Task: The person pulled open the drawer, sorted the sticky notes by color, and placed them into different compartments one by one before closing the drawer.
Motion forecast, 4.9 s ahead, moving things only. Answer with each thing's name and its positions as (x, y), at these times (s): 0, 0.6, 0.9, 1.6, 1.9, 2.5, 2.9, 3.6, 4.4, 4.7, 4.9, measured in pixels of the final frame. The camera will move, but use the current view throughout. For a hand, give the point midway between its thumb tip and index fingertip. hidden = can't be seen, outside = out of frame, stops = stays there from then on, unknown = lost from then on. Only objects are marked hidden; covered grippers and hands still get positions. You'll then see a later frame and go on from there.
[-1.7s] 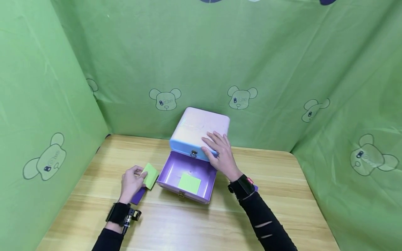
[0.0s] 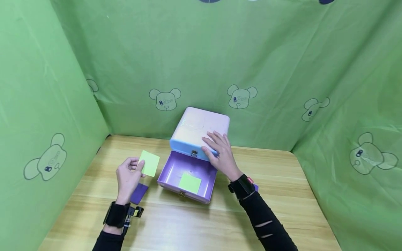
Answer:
green sticky note pad: (149, 164) (156, 164) (161, 165) (167, 169) (171, 169) (174, 170) (179, 172) (186, 175) (188, 177) stops
left hand: (154, 160) (161, 160) (165, 162) (172, 165) (176, 165) (181, 164) (185, 165) (191, 168) (193, 169) (194, 170) (195, 172)

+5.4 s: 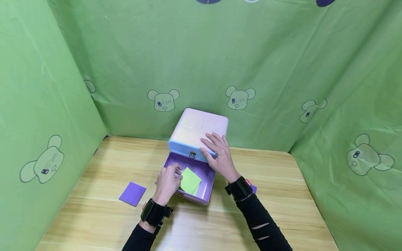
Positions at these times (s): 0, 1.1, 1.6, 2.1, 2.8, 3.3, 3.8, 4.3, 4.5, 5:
left hand: (192, 172) (192, 172) (195, 166) (197, 180) (199, 194) (202, 200) (202, 199) (202, 199) (202, 198) (205, 193)

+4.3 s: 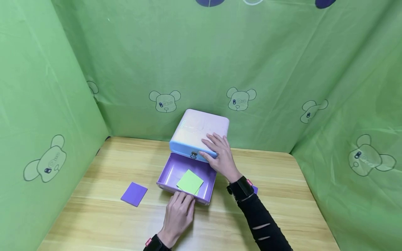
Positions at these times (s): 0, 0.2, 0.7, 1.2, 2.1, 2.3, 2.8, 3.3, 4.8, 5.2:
purple plastic drawer: (188, 179) (188, 178) (189, 176) (190, 172) (192, 166) (192, 165) stops
left hand: (203, 199) (204, 199) (206, 194) (209, 185) (211, 179) (211, 179) (212, 179) (213, 177) (204, 184) (204, 183)

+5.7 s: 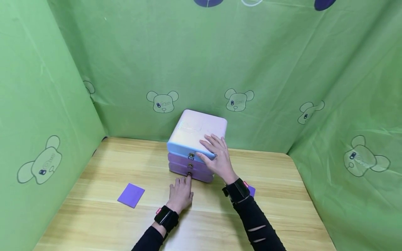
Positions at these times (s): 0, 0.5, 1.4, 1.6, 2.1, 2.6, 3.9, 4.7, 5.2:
purple plastic drawer: (190, 174) (190, 174) (190, 173) (190, 175) (189, 178) (189, 180) (185, 187) stops
left hand: (202, 183) (201, 183) (201, 183) (200, 185) (199, 191) (198, 196) (193, 211) (188, 203) (175, 191)

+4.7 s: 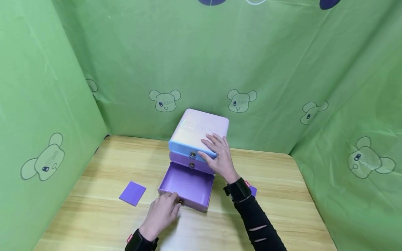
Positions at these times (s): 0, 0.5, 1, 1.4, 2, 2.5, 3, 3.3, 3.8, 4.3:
left hand: (189, 202) (177, 190) (160, 184) (152, 186) (144, 186) (141, 190) (142, 191) (142, 193) (144, 194) (141, 191)

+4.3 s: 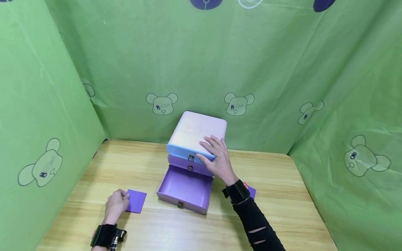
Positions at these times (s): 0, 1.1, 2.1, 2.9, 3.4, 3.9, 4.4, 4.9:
purple sticky note pad: (135, 201) (137, 189) (150, 177) (163, 178) (168, 181) (172, 184) (174, 184) (178, 184)
left hand: (139, 195) (141, 182) (155, 171) (168, 171) (174, 174) (178, 177) (180, 176) (185, 177)

